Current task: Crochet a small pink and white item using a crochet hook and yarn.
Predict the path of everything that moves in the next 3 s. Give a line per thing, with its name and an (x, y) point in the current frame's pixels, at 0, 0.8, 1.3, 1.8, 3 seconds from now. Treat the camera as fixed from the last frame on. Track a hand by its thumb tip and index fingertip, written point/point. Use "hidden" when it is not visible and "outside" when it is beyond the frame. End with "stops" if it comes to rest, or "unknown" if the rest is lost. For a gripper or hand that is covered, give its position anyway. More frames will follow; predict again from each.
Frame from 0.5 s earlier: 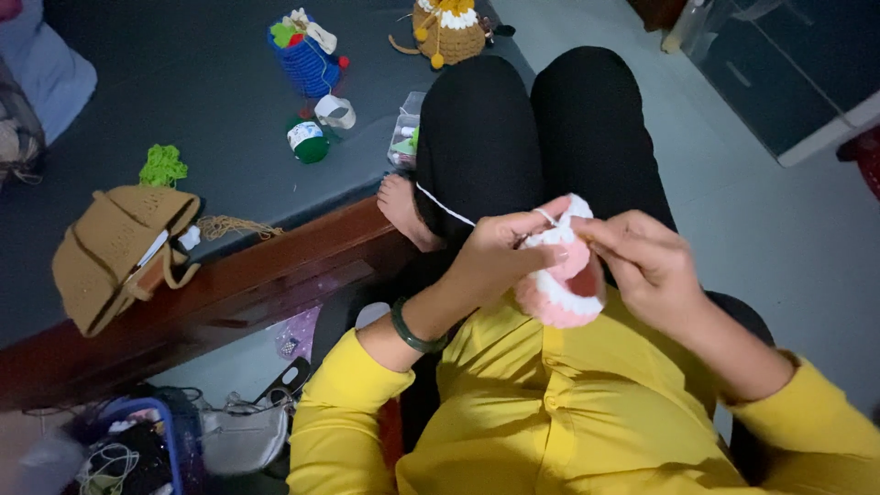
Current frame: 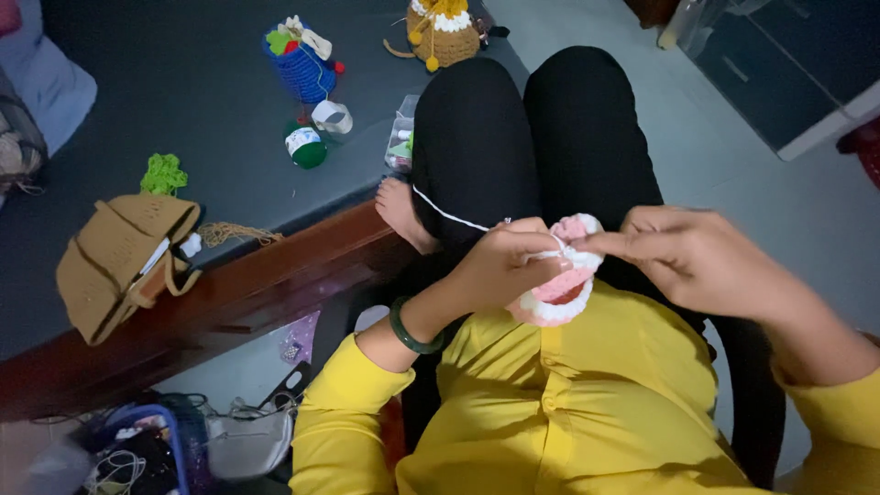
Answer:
pink and white crochet piece: (558, 279) (527, 257) (525, 279) (526, 290) (536, 270)
yellow-handled crochet hook: (586, 245) (569, 232) (577, 231) (601, 246) hidden
left hand: (562, 262)/(550, 269) (541, 234)/(535, 229) (539, 240)/(543, 230) (541, 256)/(545, 266) (545, 257)/(530, 267)
right hand: (637, 248)/(579, 240) (596, 237)/(549, 219) (590, 238)/(566, 212) (623, 236)/(559, 259) (612, 240)/(559, 229)

